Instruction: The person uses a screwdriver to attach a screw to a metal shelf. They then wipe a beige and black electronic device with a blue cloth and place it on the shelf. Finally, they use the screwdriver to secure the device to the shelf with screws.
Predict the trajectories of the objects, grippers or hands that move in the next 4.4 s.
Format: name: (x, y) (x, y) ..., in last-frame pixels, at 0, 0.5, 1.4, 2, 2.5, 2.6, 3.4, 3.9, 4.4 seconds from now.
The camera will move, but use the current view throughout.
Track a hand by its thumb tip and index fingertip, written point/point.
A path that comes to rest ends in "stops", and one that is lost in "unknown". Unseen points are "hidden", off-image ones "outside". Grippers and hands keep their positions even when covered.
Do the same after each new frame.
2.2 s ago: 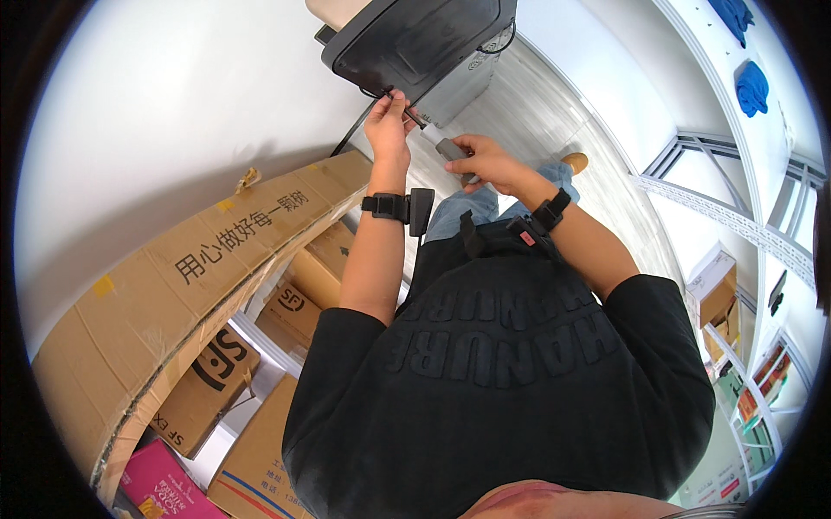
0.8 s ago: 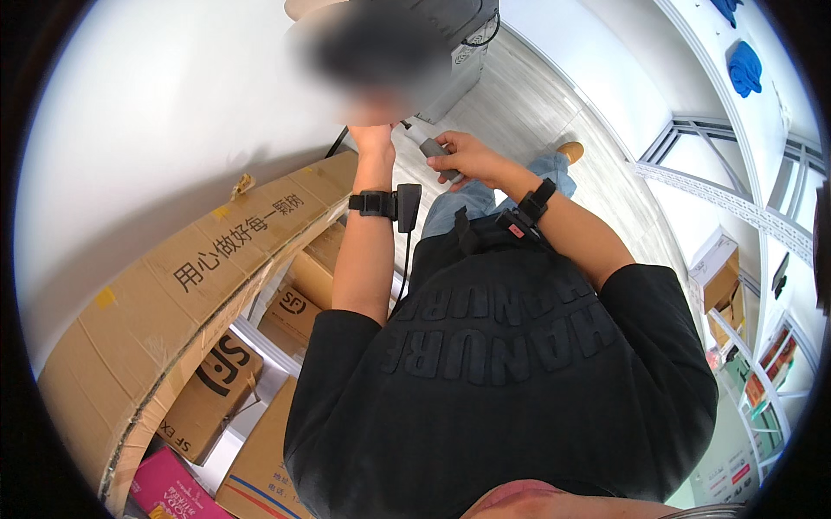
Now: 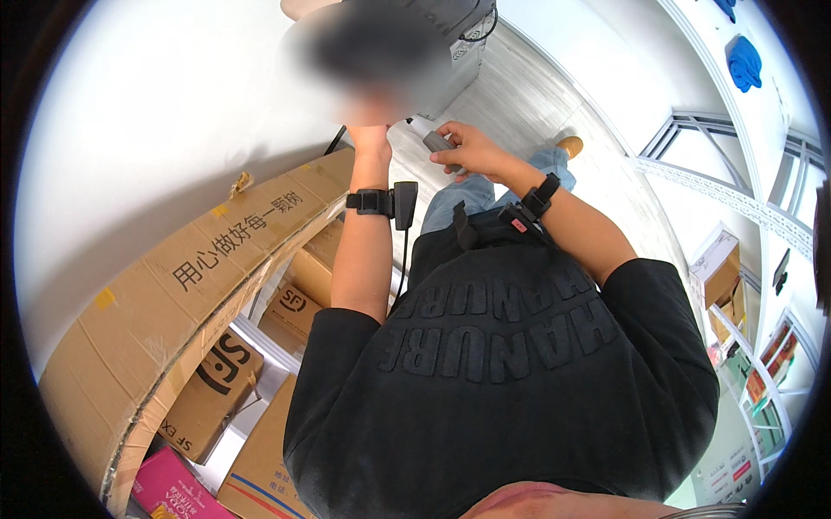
gray-handled screwdriver: (425, 135) (427, 133) (526, 108) (691, 77) (706, 73) (707, 75) (707, 66) (613, 37) (492, 109)
small metal screw: hidden hidden (471, 56) (670, 10) (672, 1) outside outside stops
left hand: (374, 92)/(378, 86) (377, 93)/(380, 87) (459, 53)/(470, 54) outside outside outside outside (550, 10)/(551, 10) (429, 91)/(440, 84)
right hand: (431, 158)/(435, 140) (433, 156)/(434, 143) (544, 128)/(532, 120) (697, 93)/(689, 95) (710, 88)/(702, 89) (711, 90)/(703, 91) (714, 83)/(703, 81) (632, 54)/(624, 61) (512, 111)/(505, 115)

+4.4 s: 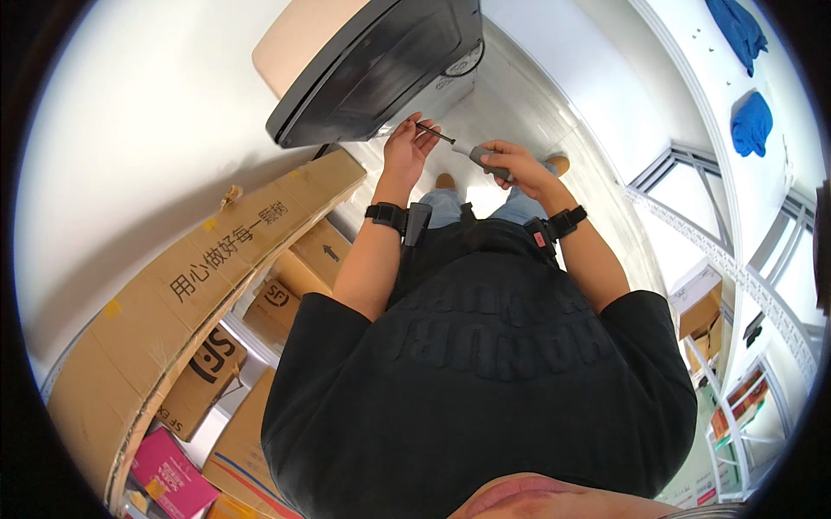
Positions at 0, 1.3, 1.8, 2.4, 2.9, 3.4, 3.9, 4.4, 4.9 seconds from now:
gray-handled screwdriver: (465, 149) (408, 168) stops
left hand: (408, 121)/(420, 113) (375, 131)/(382, 127) stops
right hand: (484, 156)/(479, 155) (425, 175)/(420, 177) (427, 173)/(419, 176) (427, 173)/(419, 176) (422, 176)/(420, 174) (429, 173)/(419, 176) (426, 174)/(420, 173) (423, 177)/(421, 169) (415, 187)/(420, 169)

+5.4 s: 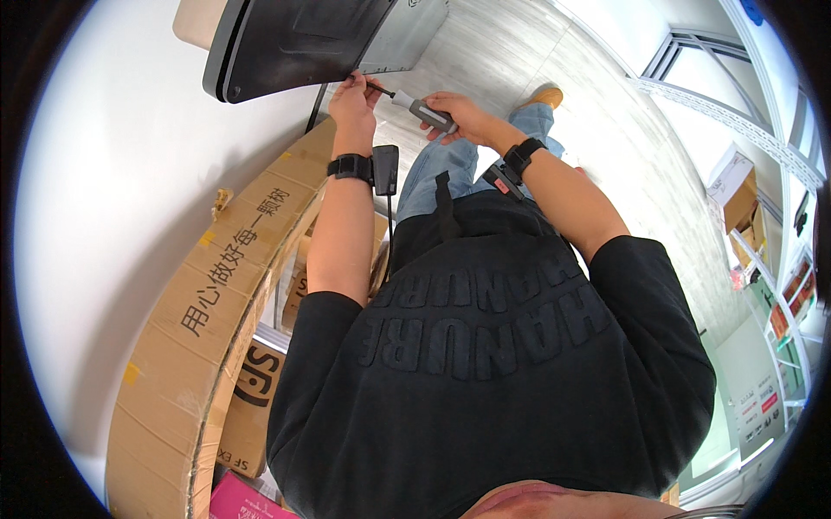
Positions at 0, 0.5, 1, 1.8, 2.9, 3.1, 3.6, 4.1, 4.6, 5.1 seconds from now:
gray-handled screwdriver: (404, 100) (402, 101) (403, 101) (404, 100) (408, 100) (410, 100) (416, 102) (491, 76) (657, 30) (687, 2)
small metal screw: hidden hidden hidden hidden (350, 74) (348, 73) (357, 78) (422, 34) outside outside
left hand: (361, 74)/(360, 74) (364, 76)/(360, 75) (359, 75)/(358, 75) (361, 73)/(363, 75) (359, 78)/(362, 71) (357, 77)/(362, 71) (348, 77)/(361, 72) (415, 33)/(426, 29) outside unknown
right hand: (424, 105)/(420, 106) (417, 119)/(419, 99) (418, 113)/(417, 104) (420, 115)/(416, 102) (426, 111)/(421, 101) (428, 111)/(423, 102) (436, 112)/(430, 102) (516, 87)/(504, 80) (680, 53)/(661, 42) (708, 24)/(690, 15)

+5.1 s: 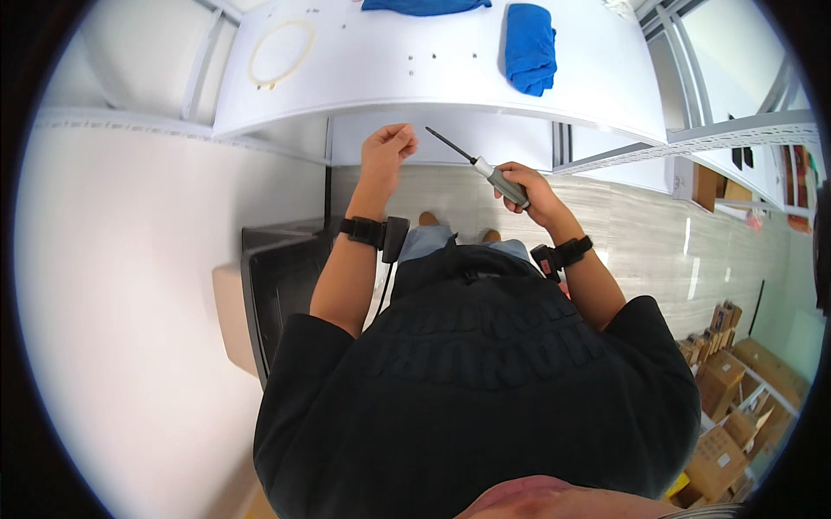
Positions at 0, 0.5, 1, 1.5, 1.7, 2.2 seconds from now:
gray-handled screwdriver: (484, 169) (497, 146) (500, 120) (428, 183) (402, 224) (363, 246)
small metal screw: (414, 158) (413, 119) (413, 84) (427, 88) (427, 88) hidden
left hand: (408, 127)/(410, 127) (419, 94)/(415, 91) (414, 93)/(410, 87) (369, 194)/(373, 185) (356, 230)/(359, 218) (319, 245)/(323, 235)
right hand: (509, 172)/(495, 174) (519, 152)/(507, 152) (523, 124)/(510, 127) (447, 171)/(439, 178) (422, 215)/(416, 220) (384, 245)/(377, 244)

